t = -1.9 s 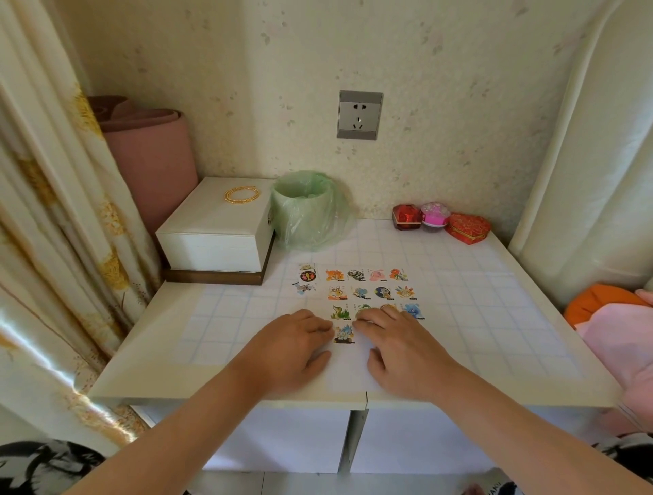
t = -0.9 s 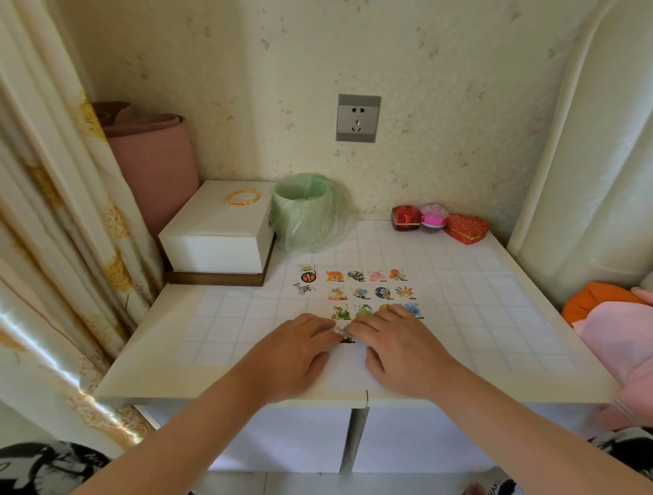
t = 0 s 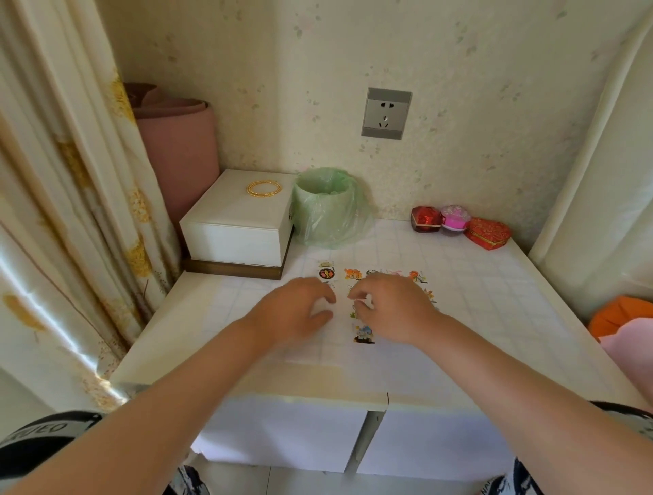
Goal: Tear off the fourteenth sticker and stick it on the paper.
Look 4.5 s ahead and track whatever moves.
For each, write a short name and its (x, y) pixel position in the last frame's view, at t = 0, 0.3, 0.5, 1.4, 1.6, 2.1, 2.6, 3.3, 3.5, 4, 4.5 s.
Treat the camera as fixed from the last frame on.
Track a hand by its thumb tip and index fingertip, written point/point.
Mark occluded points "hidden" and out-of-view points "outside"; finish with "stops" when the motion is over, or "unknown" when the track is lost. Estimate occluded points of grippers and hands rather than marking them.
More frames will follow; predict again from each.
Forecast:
round black-pattern sticker: (326, 274) (326, 274) (325, 272) (325, 246) (329, 237) (328, 236) (329, 232) stops
left hand: (331, 311)/(335, 300) (320, 280)/(324, 265) (320, 278)/(321, 269) (320, 241)/(317, 246) (329, 230)/(325, 231) (330, 226)/(329, 229) (335, 223)/(334, 224) (332, 223)/(335, 225) (334, 224)/(337, 226) (337, 227)/(339, 228) (334, 222)/(338, 223)
right hand: (358, 300)/(351, 300) (339, 270)/(332, 261) (327, 278)/(325, 259) (334, 239)/(329, 237) (338, 230)/(337, 229) (337, 224)/(336, 227) (343, 220)/(337, 227) (345, 223)/(340, 232) (346, 223)/(342, 239) (349, 224)/(345, 238) (346, 221)/(338, 231)

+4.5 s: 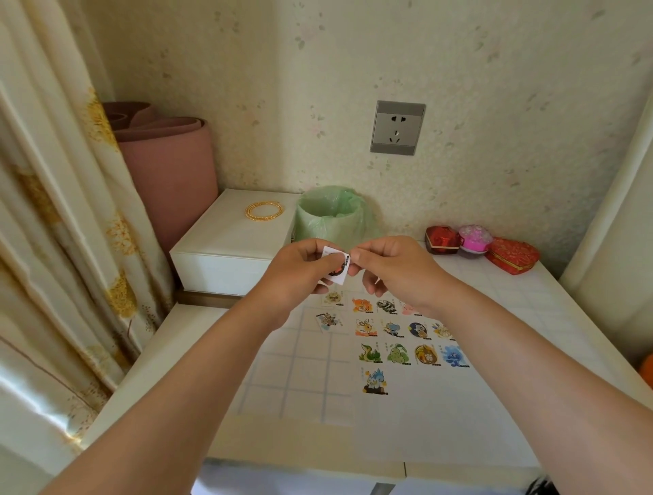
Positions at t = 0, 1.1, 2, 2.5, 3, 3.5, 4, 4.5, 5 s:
round black-pattern sticker: (336, 264) (346, 254) (346, 253) (346, 265) (342, 272) (344, 277) (346, 270) (356, 273) (353, 277)
left hand: (341, 255)/(345, 255) (345, 250)/(348, 249) (346, 257)/(349, 260) (342, 268)/(345, 273) (344, 260)/(345, 262) (349, 269)/(351, 270) (351, 261)/(360, 265) (349, 265)/(353, 269) (351, 275)/(350, 281)
right hand: (354, 254)/(345, 265) (353, 244)/(344, 257) (351, 250)/(343, 256) (352, 262)/(345, 271) (360, 260)/(352, 272) (366, 274)/(356, 285) (363, 262)/(356, 277) (363, 259)/(356, 274) (355, 271)/(349, 280)

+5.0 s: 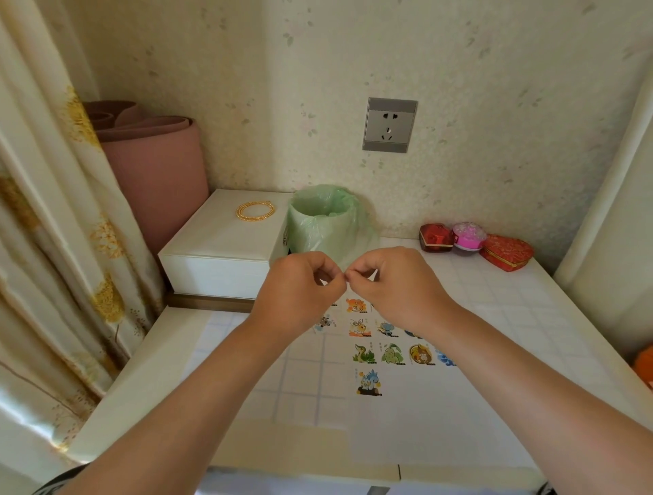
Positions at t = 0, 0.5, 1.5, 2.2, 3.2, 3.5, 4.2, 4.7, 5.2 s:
round black-pattern sticker: (345, 278) (348, 274) (342, 256) (293, 239) (362, 294) (386, 290) (387, 334) (409, 343) (418, 363)
white sticker backing paper: hidden hidden (343, 249) (320, 192) hidden hidden hidden hidden hidden
left hand: (343, 276)/(342, 281) (344, 271)/(348, 280) (344, 258)/(348, 267) (280, 247)/(284, 255) (359, 298)/(352, 301) (372, 263)/(362, 285) (377, 307)/(382, 322) (393, 323)/(393, 328) (401, 347)/(402, 354)
right hand: (347, 271)/(341, 280) (351, 267)/(345, 282) (346, 254)/(344, 258) (327, 189)/(323, 190) (374, 295)/(373, 299) (395, 287)/(396, 287) (394, 328)/(396, 325) (424, 340)/(420, 341) (422, 347)/(421, 344)

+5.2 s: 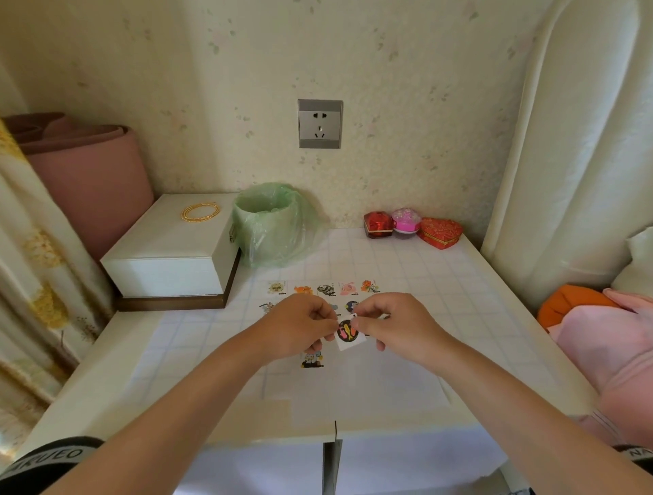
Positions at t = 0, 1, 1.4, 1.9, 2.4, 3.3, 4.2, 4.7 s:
round black-pattern sticker: (348, 332) (339, 354) stops
left hand: (335, 321)/(337, 327) (326, 377)/(327, 324) (325, 372)/(335, 331) (321, 387)/(333, 346) (323, 393)/(337, 358) (320, 388)/(331, 365) (329, 387)/(326, 355) (327, 391)/(318, 378)
right hand: (352, 318)/(352, 316) (339, 345)/(343, 348) (336, 347)/(343, 355) (340, 344)/(349, 332) (360, 358)/(355, 355) (360, 384)/(354, 381) (360, 375)/(354, 364) (356, 377)/(349, 381)

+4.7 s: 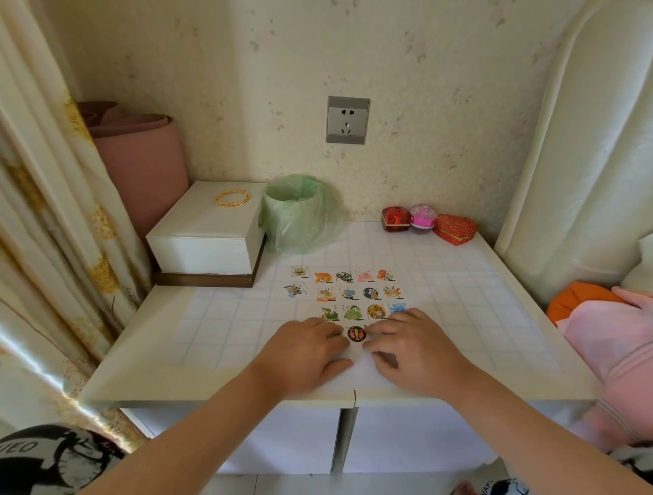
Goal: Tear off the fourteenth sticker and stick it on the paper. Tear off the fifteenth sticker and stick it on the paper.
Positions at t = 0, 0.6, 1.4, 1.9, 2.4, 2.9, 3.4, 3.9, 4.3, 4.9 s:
grey cartoon sticker: (295, 291) (295, 291) (289, 290) (285, 292) (289, 273) (311, 261) (328, 267) (337, 279) (339, 276) (333, 263)
yellowish cartoon sticker: (299, 272) (299, 272) (299, 280) (296, 289) (291, 295) (291, 295) hidden hidden hidden hidden
left hand: (347, 362)/(339, 353) (296, 287)/(295, 267) (291, 294)/(285, 279) (291, 297)/(282, 277) (284, 270)/(284, 282) (302, 256)/(302, 257) (327, 256)/(322, 264) (337, 270)/(333, 275) (337, 267)/(335, 271) (335, 257)/(335, 259)
right hand: (374, 353)/(367, 356) (328, 286)/(322, 277) (294, 293)/(293, 279) (286, 303)/(284, 285) (291, 266)/(289, 268) (319, 260)/(317, 258) (335, 259)/(331, 261) (341, 266)/(338, 270) (342, 265)/(341, 267) (345, 256)/(338, 262)

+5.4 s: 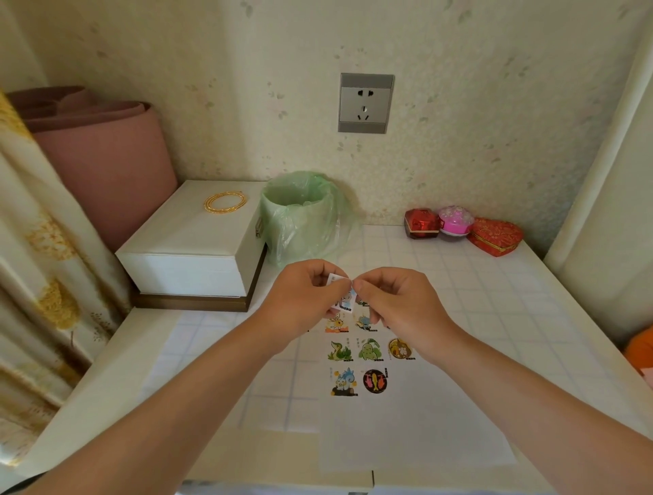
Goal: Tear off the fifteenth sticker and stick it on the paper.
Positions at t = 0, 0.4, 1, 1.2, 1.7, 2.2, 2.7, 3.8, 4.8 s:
grey cartoon sticker: (343, 293) (343, 291) (343, 296) (341, 295) (344, 296) (346, 293) (348, 290) (347, 278) (266, 254)
left hand: (347, 281)/(349, 283) (348, 280)/(351, 283) (351, 290)/(352, 293) (347, 287)/(349, 290) (354, 288)/(354, 291) (354, 287)/(355, 288) (354, 280)/(344, 265) (342, 273)/(346, 281) (259, 255)/(258, 262)
right hand: (357, 281)/(350, 289) (358, 283)/(353, 290) (358, 293)/(353, 306) (359, 290)/(353, 299) (359, 291)/(352, 303) (364, 287)/(357, 298) (367, 281)/(359, 296) (356, 269)/(350, 282) (273, 252)/(266, 252)

